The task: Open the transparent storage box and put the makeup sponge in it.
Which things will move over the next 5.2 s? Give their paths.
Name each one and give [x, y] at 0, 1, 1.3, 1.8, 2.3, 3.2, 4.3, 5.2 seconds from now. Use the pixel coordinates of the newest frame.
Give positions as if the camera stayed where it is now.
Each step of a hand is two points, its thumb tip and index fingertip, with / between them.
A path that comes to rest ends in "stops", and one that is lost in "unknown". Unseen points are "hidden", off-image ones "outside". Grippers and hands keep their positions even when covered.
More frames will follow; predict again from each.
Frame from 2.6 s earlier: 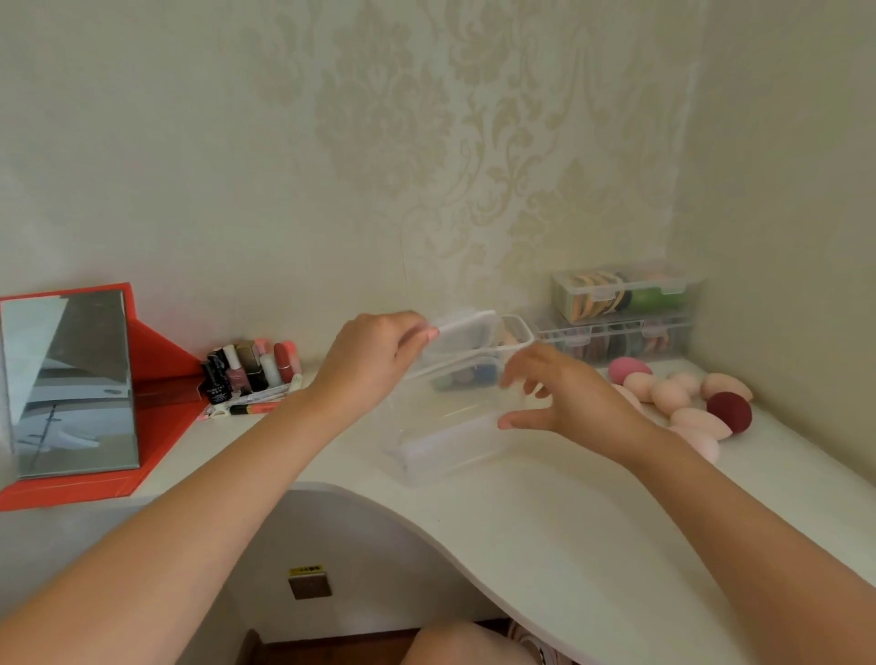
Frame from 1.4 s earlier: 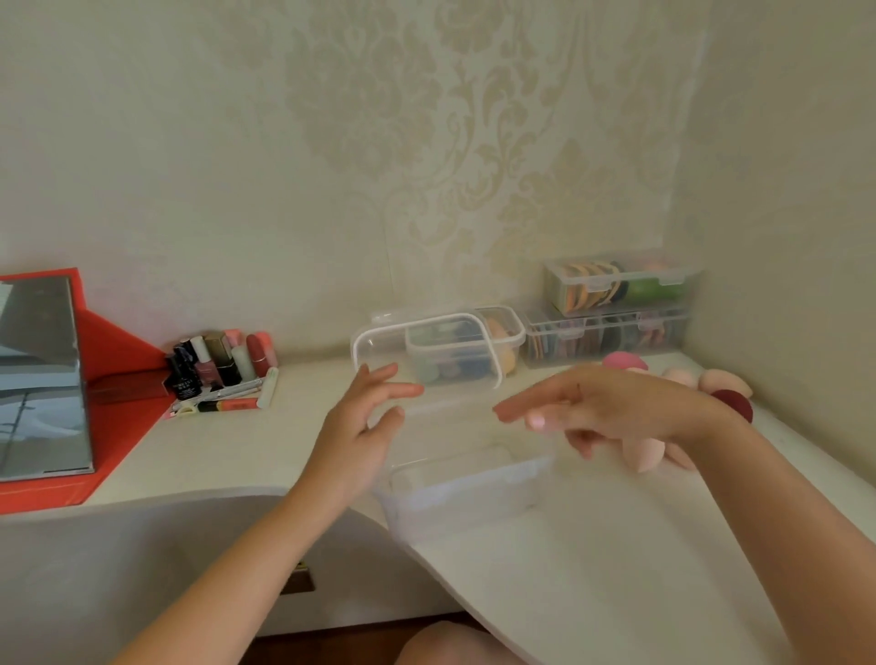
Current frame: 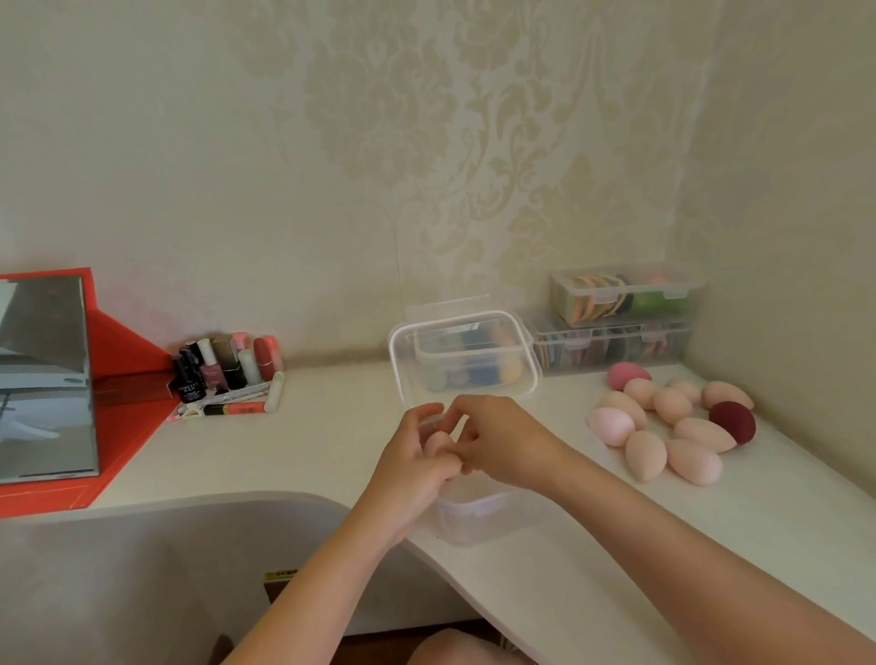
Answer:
transparent storage box with hinged lid: [479, 491] [516, 486] [514, 488] [511, 496] [515, 486] [522, 486] [524, 505] [534, 494]
peach makeup sponge: [646, 455] [640, 444] [509, 429] [452, 481] [459, 481] [459, 479] hidden [463, 487]
pale peach makeup sponge: [694, 462] [694, 462] [694, 462] [694, 462] [644, 442] [541, 400] [465, 519] [466, 522]
light pink makeup sponge: [610, 426] [610, 426] [610, 426] [610, 426] [610, 426] [610, 426] [610, 426] [599, 372]
left hand: [457, 469]/[451, 408] [445, 459]/[454, 416] [450, 460]/[455, 415] [449, 456]/[472, 421] [451, 481]/[469, 439] [446, 473]/[464, 437] [475, 482]/[485, 438] [455, 465]/[477, 436]
right hand: [449, 447]/[439, 432] [650, 472]/[618, 451] [502, 439]/[490, 418] [456, 493]/[458, 479] [536, 412]/[532, 409] [536, 409]/[523, 384] [482, 504]/[467, 494] [589, 374]/[598, 345]

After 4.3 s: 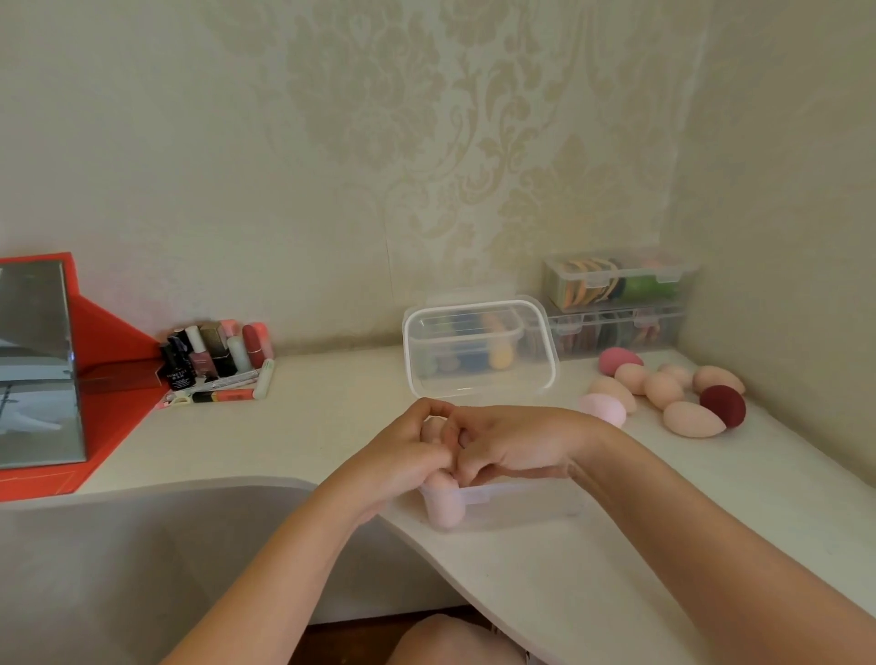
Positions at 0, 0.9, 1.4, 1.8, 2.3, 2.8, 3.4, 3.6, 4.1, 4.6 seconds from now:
transparent storage box with hinged lid: [504, 487] [514, 475] [510, 484] [510, 484] [517, 476] [515, 474] [512, 480] [510, 477] [513, 447] [514, 447]
pale peach makeup sponge: [443, 500] [447, 505] [447, 505] [447, 505] [449, 504] [450, 505] [456, 495] [456, 487] [465, 473] [465, 474]
light pink makeup sponge: [601, 410] [586, 355] [481, 442] [476, 449] [481, 443] [482, 443] [483, 425] [484, 420] [485, 407] [485, 408]
peach makeup sponge: [613, 394] [613, 394] [613, 394] [613, 394] [599, 395] [543, 361] [485, 450] [485, 453] [492, 435] [493, 434]
peach makeup sponge: [632, 377] [632, 377] [632, 377] [632, 377] [632, 377] [632, 377] [632, 377] [632, 377] [627, 374] [603, 331]
left hand: [458, 466]/[470, 422] [441, 449]/[464, 420] [445, 452]/[467, 409] [442, 453]/[483, 436] [442, 453]/[487, 434] [443, 453]/[486, 434] [460, 457]/[486, 437] [486, 456]/[482, 431] [488, 440]/[476, 416] [488, 439]/[476, 416]
right hand: [464, 486]/[450, 477] [577, 357]/[587, 329] [470, 443]/[476, 414] [485, 438]/[480, 433] [612, 389]/[610, 375] [530, 369]/[525, 347] [480, 462]/[486, 421] [486, 453]/[483, 434] [632, 362]/[650, 346] [586, 322]/[591, 319]

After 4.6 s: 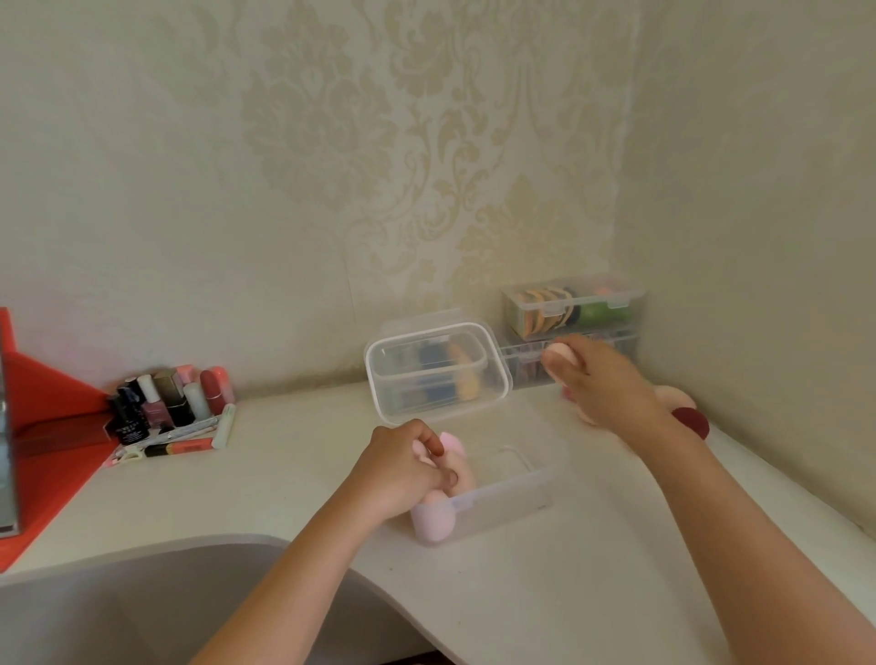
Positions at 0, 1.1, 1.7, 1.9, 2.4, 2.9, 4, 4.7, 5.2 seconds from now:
peach makeup sponge: [560, 361] [469, 478] [469, 507] stops
hot pink makeup sponge: [568, 394] [568, 394] [568, 394] [568, 394] [562, 396] [558, 398] [468, 437] stops
peach makeup sponge: [603, 424] [603, 424] [603, 424] [603, 424] [603, 424] [603, 424] [603, 424] [585, 434] [503, 430]
left hand: [456, 476]/[442, 453] [447, 473]/[440, 455] [467, 474]/[440, 447] [453, 455]/[416, 415] [464, 462]/[478, 479] [468, 468]/[479, 481] [464, 472]/[483, 462] [463, 466]/[487, 450] [464, 468]/[489, 448]
right hand: [543, 353]/[549, 349] [464, 465]/[444, 465] [459, 496]/[482, 477] [460, 503]/[478, 483] [523, 359]/[528, 376] [563, 388]/[573, 381] [473, 433]/[468, 426] [603, 451]/[590, 417] [492, 450]/[484, 432]

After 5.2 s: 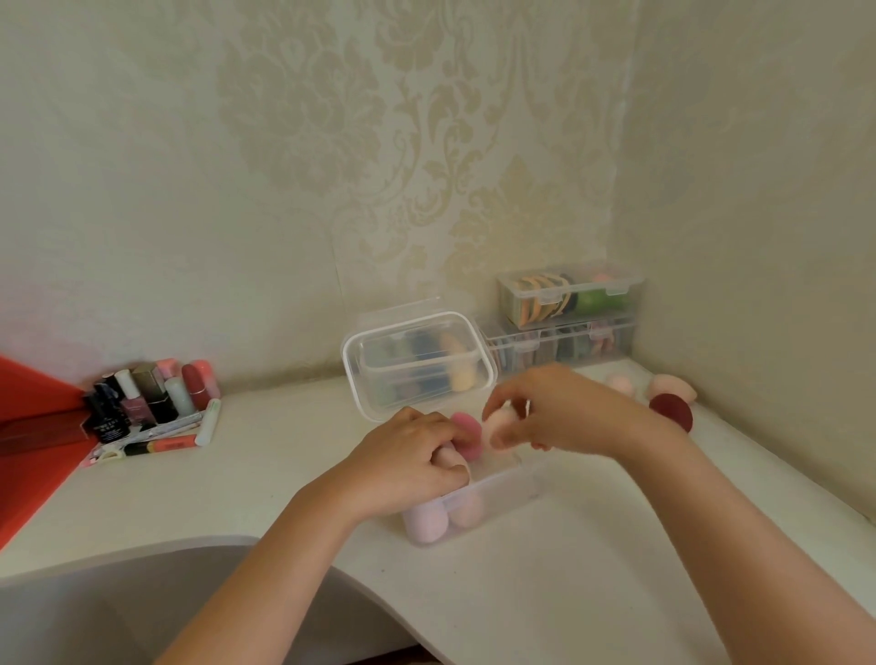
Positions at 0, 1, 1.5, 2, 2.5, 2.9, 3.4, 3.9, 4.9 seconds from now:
peach makeup sponge: [501, 428] [481, 460] [482, 458] hidden hidden hidden [477, 445] [474, 451] [489, 462]
peach makeup sponge: [650, 433] [650, 433] [595, 370] [496, 451] [499, 472] [495, 480] [493, 479] [499, 496] [499, 496]
peach makeup sponge: [619, 385] [619, 385] [619, 385] [619, 385] [619, 385] [619, 385] [570, 386] [511, 387] [502, 429]
left hand: [458, 463]/[485, 442] [462, 463]/[486, 450] [463, 463]/[487, 450] [469, 460]/[490, 434] [465, 469]/[491, 439] [492, 445]/[479, 445] [492, 455]/[499, 420] [486, 455]/[494, 443] [495, 469]/[514, 458]
right hand: [489, 444]/[480, 425] [602, 408]/[597, 376] [575, 368]/[590, 362] [473, 442]/[464, 441] [486, 464]/[489, 445] [490, 470]/[479, 452] [598, 384]/[609, 383] [502, 386]/[499, 373] [538, 364]/[545, 357]

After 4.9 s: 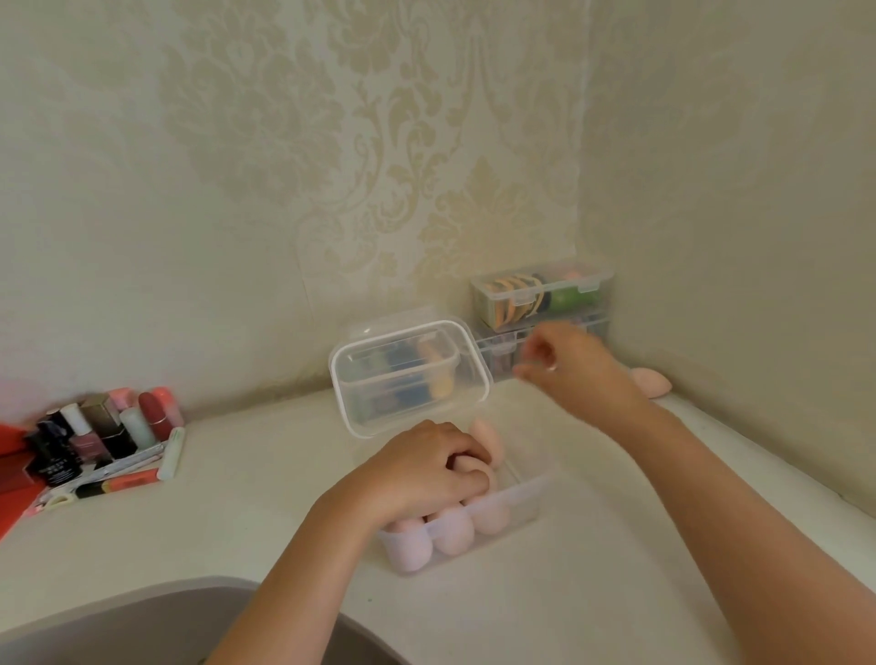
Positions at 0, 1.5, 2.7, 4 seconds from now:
peach makeup sponge: [649, 383] [498, 414] [497, 455] [497, 455]
burgundy makeup sponge: [655, 409] [655, 409] [655, 409] [503, 465]
left hand: [481, 479]/[499, 466] [480, 473]/[507, 466] [484, 476]/[503, 475] [500, 480]/[484, 487]
right hand: [517, 366]/[523, 359] [490, 416]/[467, 403] [500, 395]/[519, 384] [482, 456]/[485, 473]

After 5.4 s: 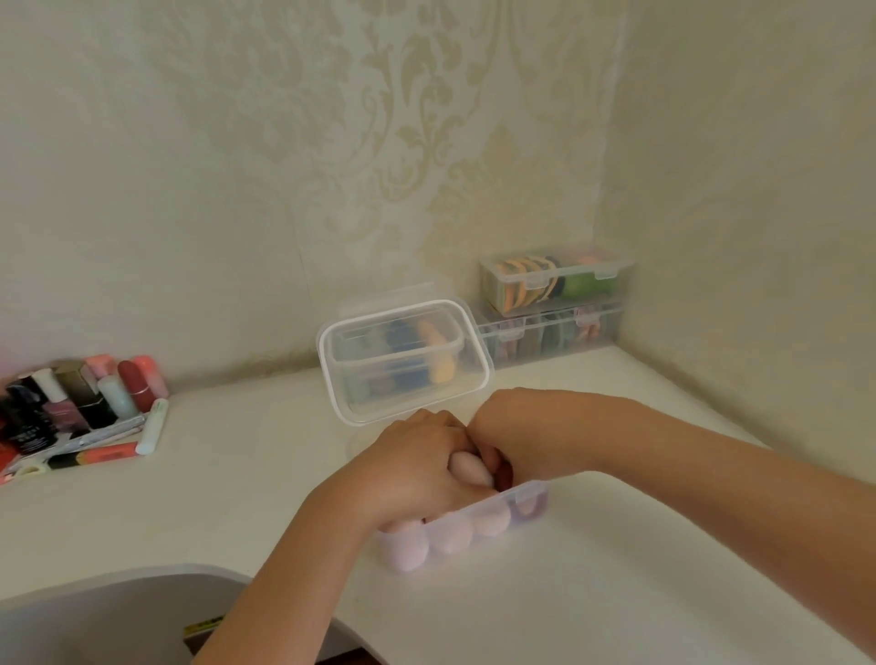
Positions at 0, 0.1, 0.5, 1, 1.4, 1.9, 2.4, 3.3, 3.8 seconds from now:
transparent storage box with hinged lid: [460, 500] [460, 499] [465, 491] [451, 491] [443, 490] [455, 491] [444, 481] [391, 299] [393, 307]
left hand: [495, 484]/[486, 486] [492, 487]/[490, 488] [483, 479]/[494, 484] [389, 353]/[333, 320] [311, 336]/[368, 362] [471, 523]/[422, 390] [446, 533]/[444, 394] [385, 332]/[386, 246] [381, 334]/[401, 269]
right hand: [513, 490]/[513, 478] [508, 487]/[501, 471] [523, 534]/[500, 406] [496, 517]/[499, 390] [488, 508]/[523, 371] [506, 531]/[481, 406] [487, 500]/[467, 401] [470, 414]/[483, 379] [470, 412]/[478, 377]

